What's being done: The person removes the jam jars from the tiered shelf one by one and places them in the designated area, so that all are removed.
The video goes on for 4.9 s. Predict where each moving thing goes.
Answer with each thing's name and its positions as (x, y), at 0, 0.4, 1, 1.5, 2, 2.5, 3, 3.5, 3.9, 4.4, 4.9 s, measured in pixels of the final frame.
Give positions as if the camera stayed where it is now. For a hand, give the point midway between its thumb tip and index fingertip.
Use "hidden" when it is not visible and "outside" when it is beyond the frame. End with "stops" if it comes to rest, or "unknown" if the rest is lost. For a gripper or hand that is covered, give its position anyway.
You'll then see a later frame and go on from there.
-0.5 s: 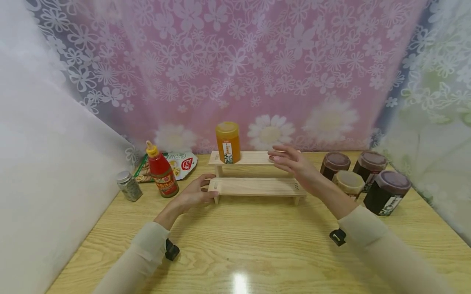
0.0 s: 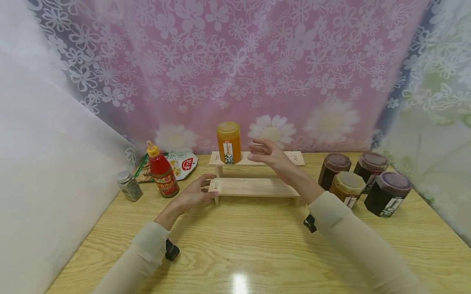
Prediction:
orange jam jar with yellow lid: (229, 142) (229, 142) (229, 142) (237, 146) (249, 154) (264, 165) (299, 181) (324, 199) (349, 215) (373, 219) (379, 215)
right hand: (256, 147) (240, 146) (233, 144) (239, 148) (248, 157) (265, 166) (298, 181) (324, 198) (351, 212) (375, 217) (380, 213)

